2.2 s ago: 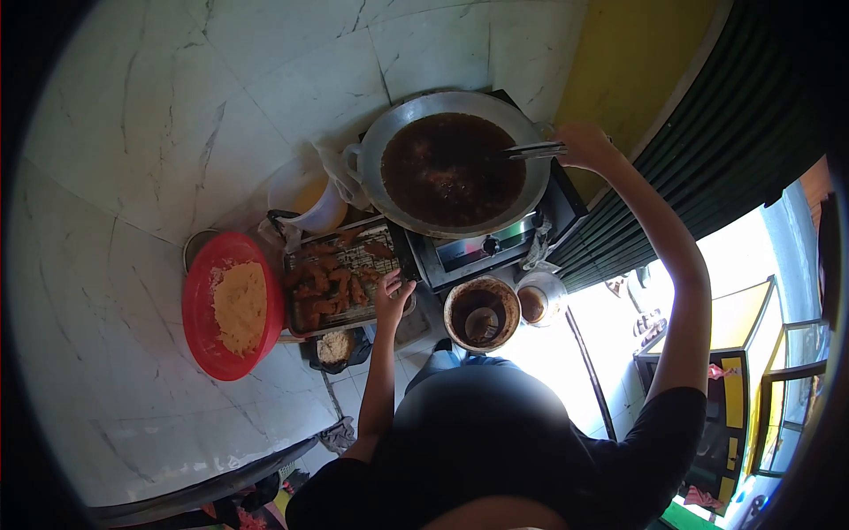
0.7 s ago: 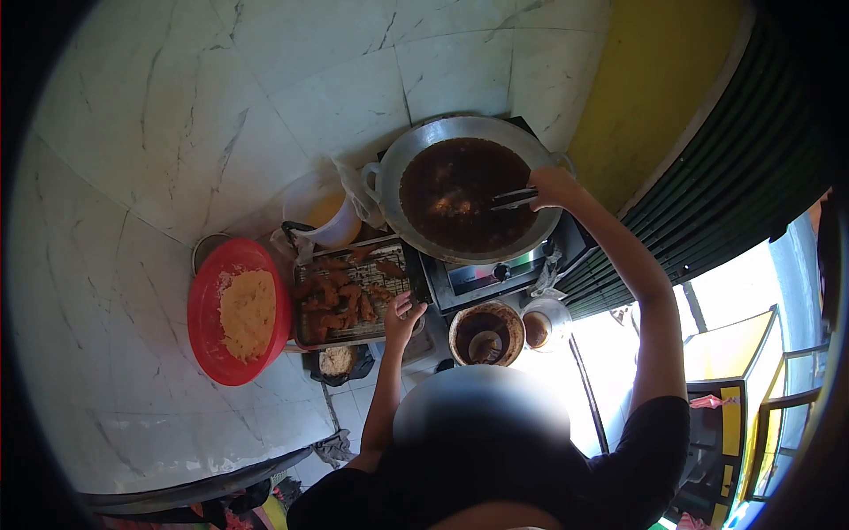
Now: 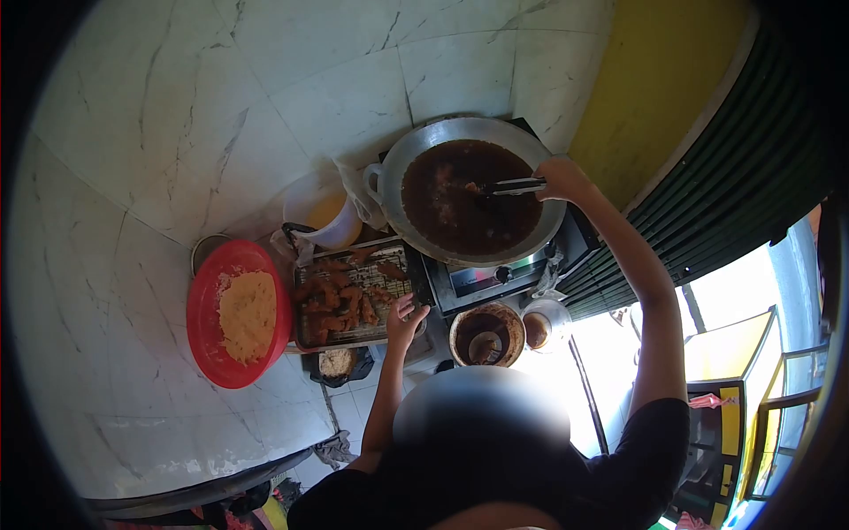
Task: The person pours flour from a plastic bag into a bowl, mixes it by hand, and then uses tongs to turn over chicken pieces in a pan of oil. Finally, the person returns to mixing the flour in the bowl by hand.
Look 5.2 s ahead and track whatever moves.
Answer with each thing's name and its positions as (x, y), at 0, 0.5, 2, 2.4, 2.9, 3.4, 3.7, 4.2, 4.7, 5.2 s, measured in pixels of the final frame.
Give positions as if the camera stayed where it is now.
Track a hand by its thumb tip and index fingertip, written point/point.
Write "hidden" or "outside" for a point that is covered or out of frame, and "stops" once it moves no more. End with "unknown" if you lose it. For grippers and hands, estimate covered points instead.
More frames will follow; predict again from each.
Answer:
metal tongs with green grips: (517, 187) (518, 184) (545, 185) (545, 183) (523, 181) (514, 188) (513, 190) (516, 191) (518, 190) (522, 188)
right hand: (542, 196)/(539, 180) (542, 194)/(541, 178) (571, 195)/(572, 186) (571, 193)/(572, 186) (548, 189)/(550, 181) (542, 196)/(539, 194) (541, 199)/(539, 196) (542, 200)/(541, 197) stops

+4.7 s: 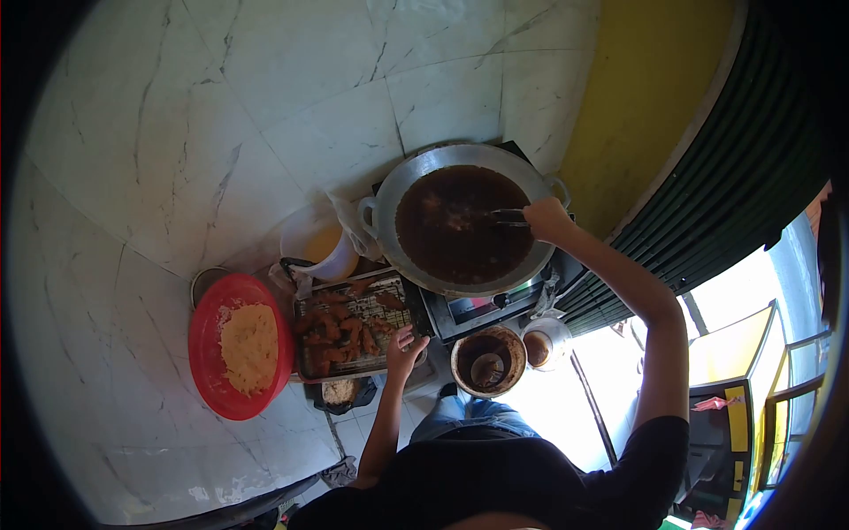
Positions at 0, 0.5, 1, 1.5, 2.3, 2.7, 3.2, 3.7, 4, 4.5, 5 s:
metal tongs with green grips: (511, 217) (515, 216) (520, 213) (522, 213) (521, 214) (521, 215) (520, 215) (519, 216) (518, 236) (491, 235) (480, 211)
right hand: (537, 225)/(535, 223) (540, 224)/(539, 220) (545, 218)/(544, 215) (548, 219)/(546, 214) (546, 220)/(545, 216) (545, 221)/(543, 216) (544, 222)/(542, 216) (545, 225)/(542, 217) (545, 241)/(543, 236) (518, 238)/(517, 234) (510, 214)/(508, 211)

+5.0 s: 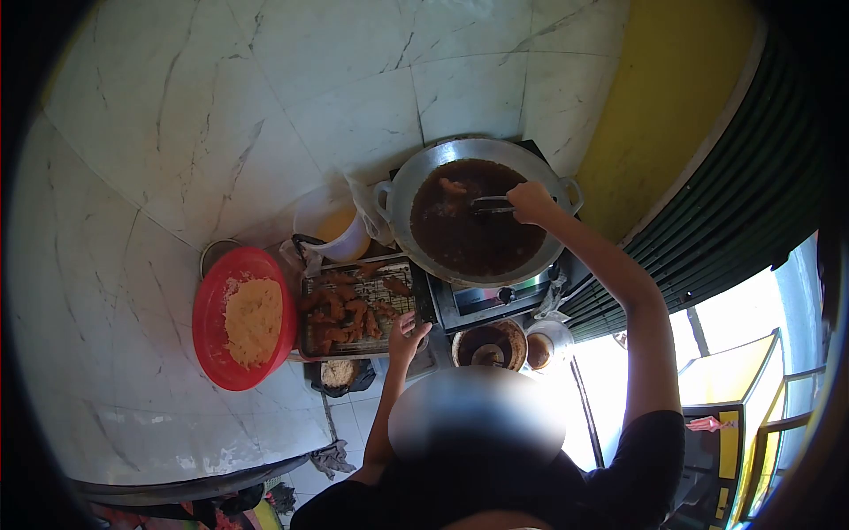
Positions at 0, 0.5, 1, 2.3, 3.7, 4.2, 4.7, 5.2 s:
metal tongs with green grips: (494, 204) (532, 212) (524, 241) (526, 223) (530, 219) (497, 228) (495, 200) (516, 224)
right hand: (522, 210)/(521, 206) (557, 220)/(555, 215) (553, 245)/(551, 240) (554, 231)/(554, 224) (558, 225)/(557, 219) (526, 232)/(524, 229) (522, 206)/(520, 202) (544, 230)/(543, 225)

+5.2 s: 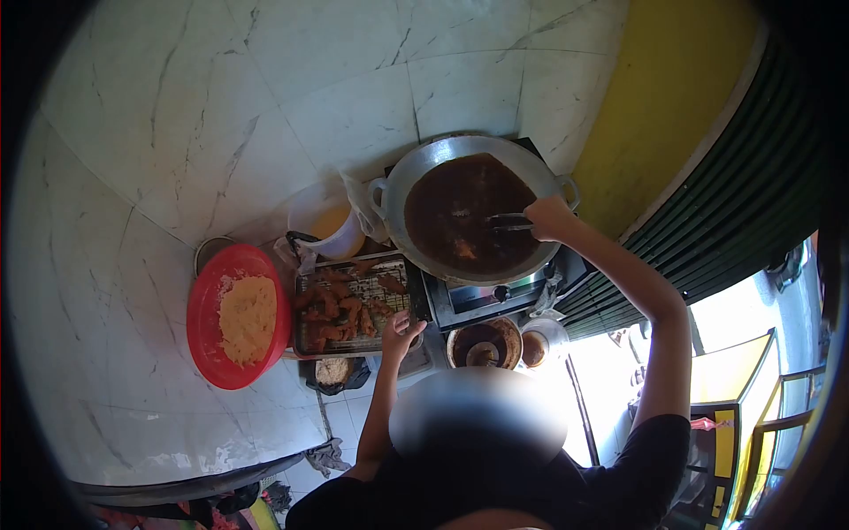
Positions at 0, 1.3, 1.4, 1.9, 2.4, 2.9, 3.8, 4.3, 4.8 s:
metal tongs with green grips: (512, 221) (510, 199) (516, 204) (508, 233) (473, 211) (498, 206) (515, 199) (482, 196) (501, 189)
battered chicken piece: hidden (477, 200) (482, 206) (471, 235) (441, 215) (460, 199) (471, 183) (447, 194) hidden
right hand: (540, 228)/(539, 223) (535, 205)/(533, 199) (541, 210)/(540, 205) (539, 235)/(536, 231) (502, 215)/(500, 209) (520, 216)/(524, 208) (537, 206)/(540, 206) (501, 203)/(505, 193) (527, 196)/(524, 184)

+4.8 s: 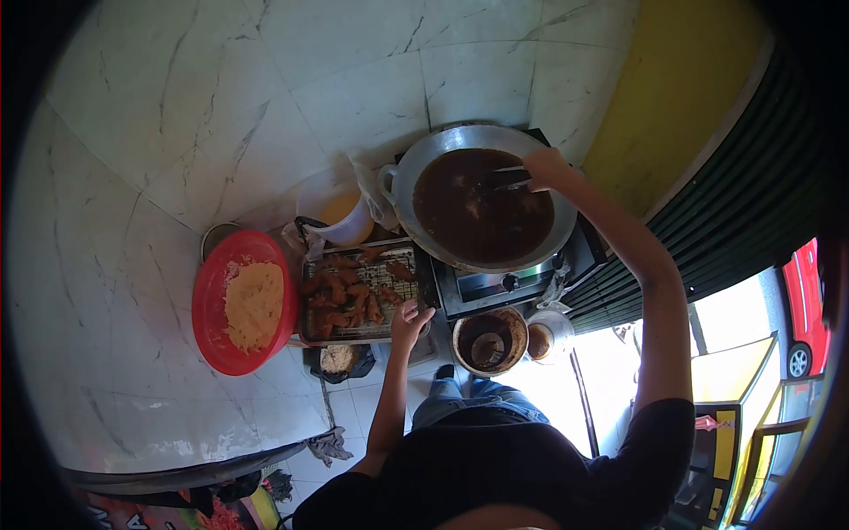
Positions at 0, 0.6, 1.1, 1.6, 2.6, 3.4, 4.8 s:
metal tongs with green grips: (512, 178) (561, 192) (524, 220) (494, 189) (544, 205) (502, 201) (542, 206)
right hand: (538, 185)/(535, 173) (597, 196)/(578, 177) (556, 224)/(537, 204) (519, 194)/(514, 183) (572, 212)/(569, 202) (525, 210)/(522, 198) (572, 221)/(564, 195)

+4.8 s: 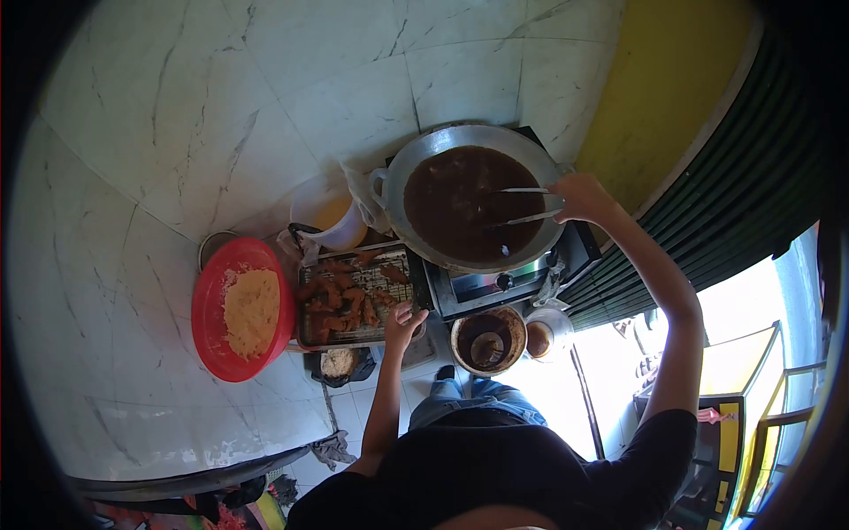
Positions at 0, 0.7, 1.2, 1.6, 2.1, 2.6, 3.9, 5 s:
metal tongs with green grips: (531, 204) (538, 190) (526, 208) (499, 216) (489, 178) (524, 198) (553, 205) (353, 310)
left hand: (424, 313)/(409, 303) (425, 312)/(409, 302) (425, 312)/(409, 303) (424, 312)/(409, 303) (424, 313)/(409, 303) (424, 312)/(409, 303) (423, 312)/(408, 303) (399, 462)/(393, 462)
right hand: (562, 218)/(553, 192) (568, 203)/(554, 178) (558, 215)/(547, 200) (527, 218)/(519, 208) (512, 185)/(509, 176) (548, 203)/(546, 193) (584, 218)/(574, 201) (384, 339)/(385, 305)

